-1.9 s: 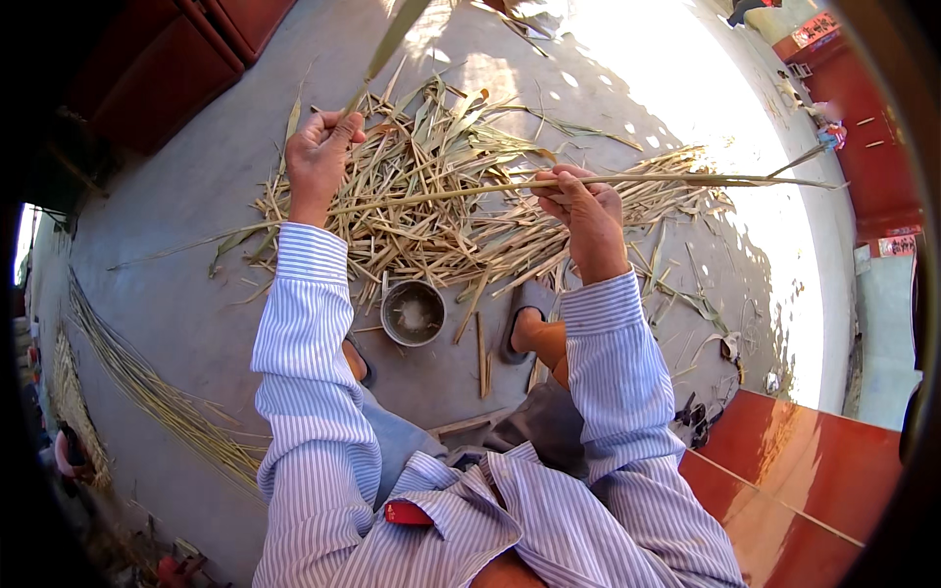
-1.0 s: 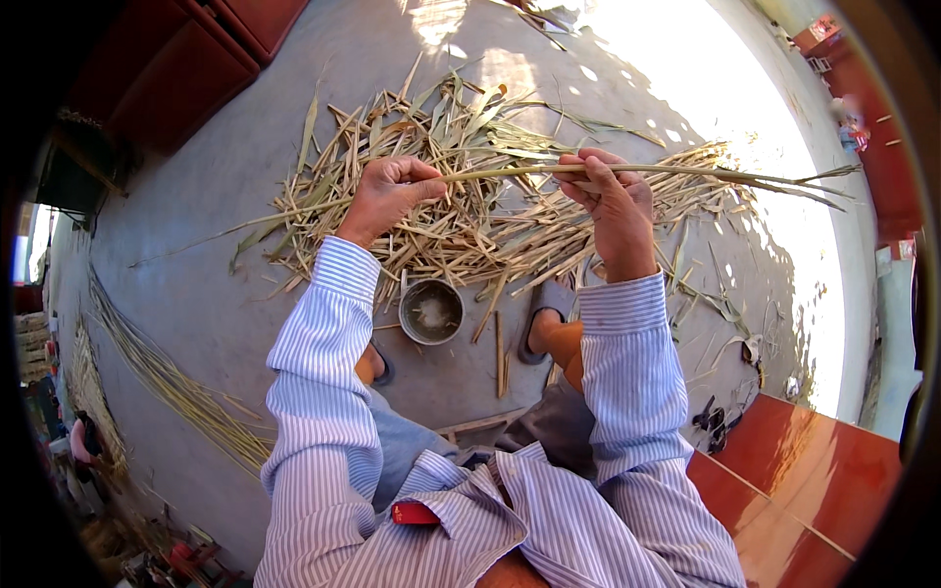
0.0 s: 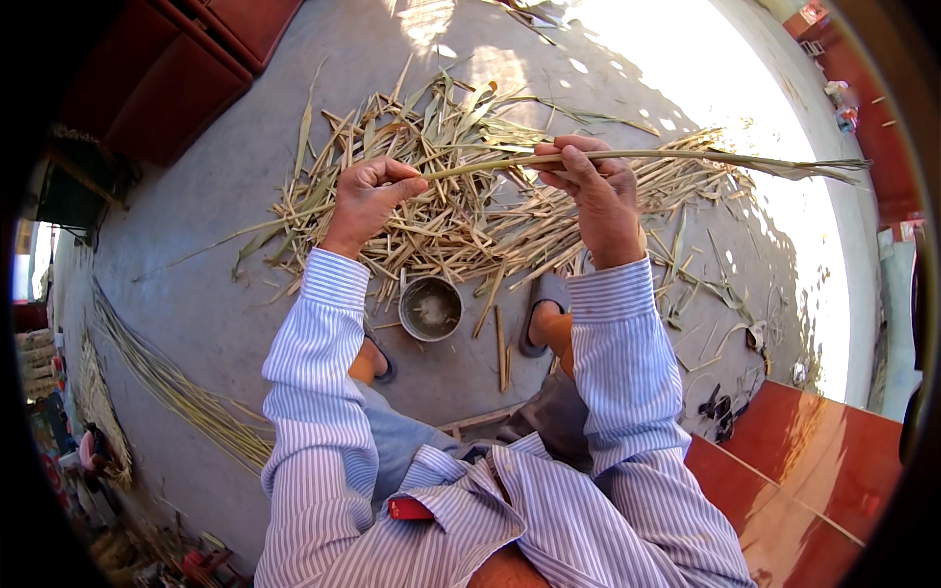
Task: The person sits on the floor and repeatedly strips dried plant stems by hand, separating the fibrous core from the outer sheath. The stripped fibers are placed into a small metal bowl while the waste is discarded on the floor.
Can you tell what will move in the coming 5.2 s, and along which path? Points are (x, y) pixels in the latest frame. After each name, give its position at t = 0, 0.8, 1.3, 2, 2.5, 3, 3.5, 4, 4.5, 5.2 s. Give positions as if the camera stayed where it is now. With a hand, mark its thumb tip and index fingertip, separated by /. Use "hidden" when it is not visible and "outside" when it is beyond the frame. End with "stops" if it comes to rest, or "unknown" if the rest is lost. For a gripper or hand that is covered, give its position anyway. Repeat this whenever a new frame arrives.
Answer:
long dried reed stem: (485, 166) (458, 170) (462, 160) (456, 161) (422, 169) (422, 184) (414, 181) (428, 168) (404, 179) (406, 176)
broad dried reed leaf with sheath: (765, 166) (730, 152) (675, 137) (563, 87) (287, 84) (288, 132) hidden hidden hidden hidden
left hand: (423, 184)/(417, 175) (391, 161)/(375, 147) (453, 172)/(441, 160) (461, 173)/(453, 154) (295, 123)/(288, 128) (284, 140)/(272, 143) (380, 158)/(383, 168) (418, 181)/(410, 171) (349, 149)/(348, 148) (448, 174)/(442, 167)
right hand: (575, 145)/(559, 140) (590, 136)/(577, 145) (487, 146)/(483, 144) (523, 133)/(512, 140) (548, 133)/(536, 151) (582, 141)/(571, 153) (578, 133)/(568, 140) (565, 128)/(555, 131) (580, 124)/(570, 132) (530, 134)/(521, 135)

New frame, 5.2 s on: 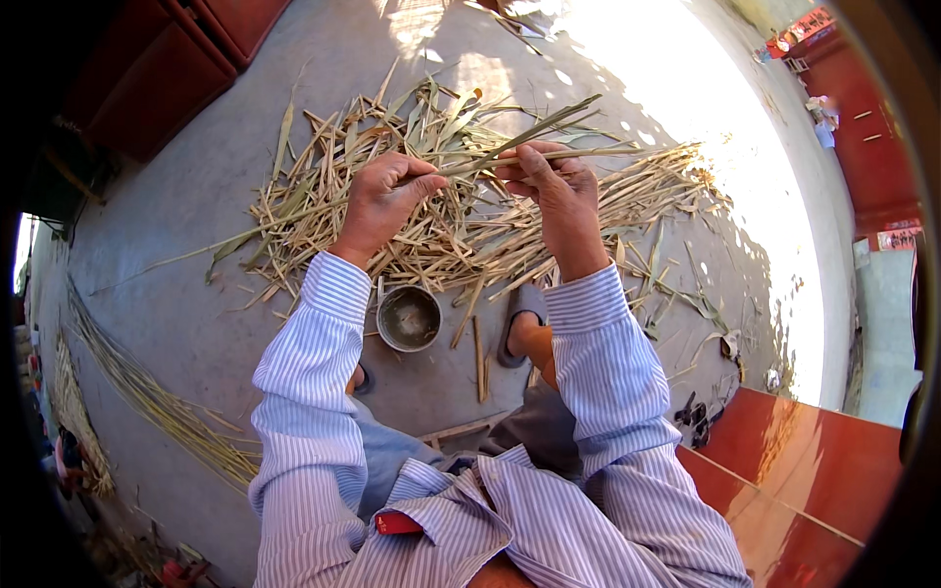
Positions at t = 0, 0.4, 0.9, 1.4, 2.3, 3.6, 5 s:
long dried reed stem: (397, 182) (376, 201) (388, 185) (371, 191) (345, 173) (338, 213) (327, 242)
left hand: (440, 182)/(434, 175) (317, 142)/(297, 137) (388, 191)/(376, 189) (383, 197)/(376, 195) (286, 142)/(283, 149) (459, 179)/(450, 176) (429, 193)/(424, 186)
right hand: (529, 146)/(519, 146) (561, 153)/(552, 153) (590, 144)/(582, 150) (625, 148)/(603, 149) (632, 152)/(613, 146) (522, 164)/(502, 160) (468, 167)/(452, 176)

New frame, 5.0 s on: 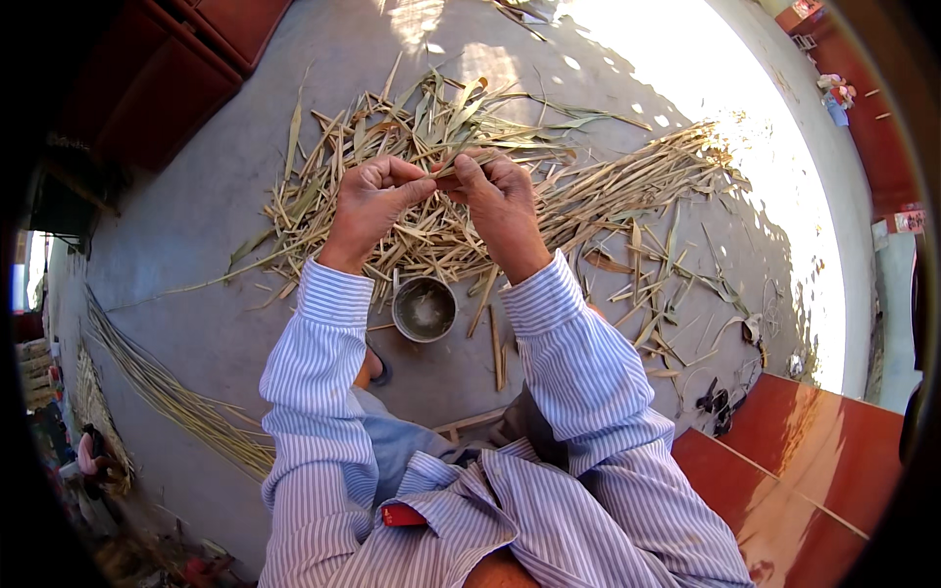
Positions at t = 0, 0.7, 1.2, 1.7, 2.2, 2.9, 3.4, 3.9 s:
long dried reed stem: (331, 238) (321, 204) (316, 216) (325, 199) (320, 212) (320, 208) (291, 223) (312, 210)
left hand: (429, 184)/(424, 178) (304, 145)/(286, 143) (394, 155)/(391, 157) (425, 167)/(409, 150) (412, 178)/(395, 172) (411, 169)/(394, 171) (407, 172)/(390, 173) (385, 173)/(366, 175)
right hand: (464, 156)/(449, 166) (503, 141)/(488, 145) (517, 122)/(500, 141) (537, 120)/(523, 143) (534, 110)/(520, 130) (494, 117)/(488, 128) (491, 123)/(490, 137) (479, 124)/(467, 129)

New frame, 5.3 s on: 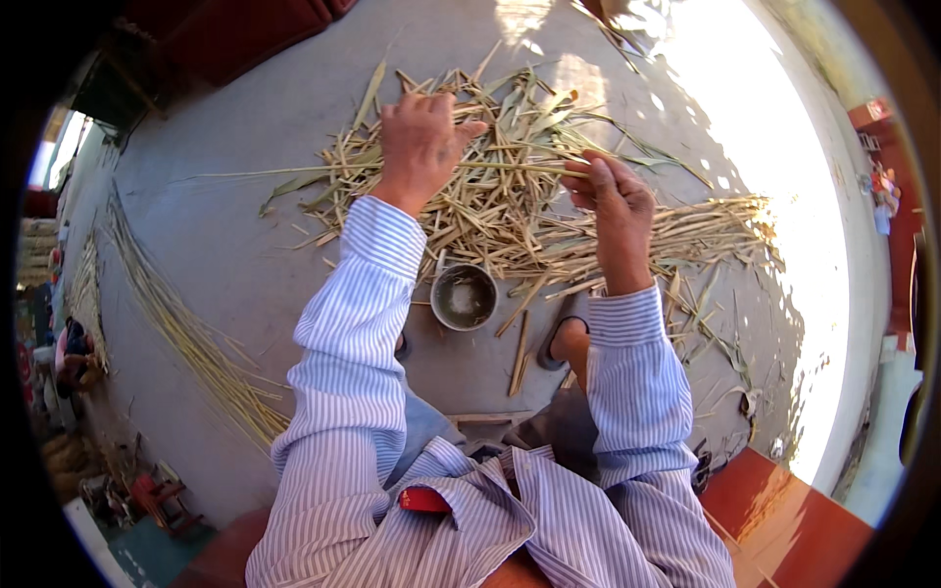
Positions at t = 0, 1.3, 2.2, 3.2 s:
long dried reed stem: (375, 166) (466, 170) (478, 173) (312, 225)
left hand: (488, 126)/(452, 111) (381, 184)/(367, 181) (391, 186)/(384, 194) (392, 234)/(396, 227)
right hand: (598, 160)/(585, 153) (666, 164)/(650, 155) (691, 175)/(674, 165) (656, 187)/(632, 171)

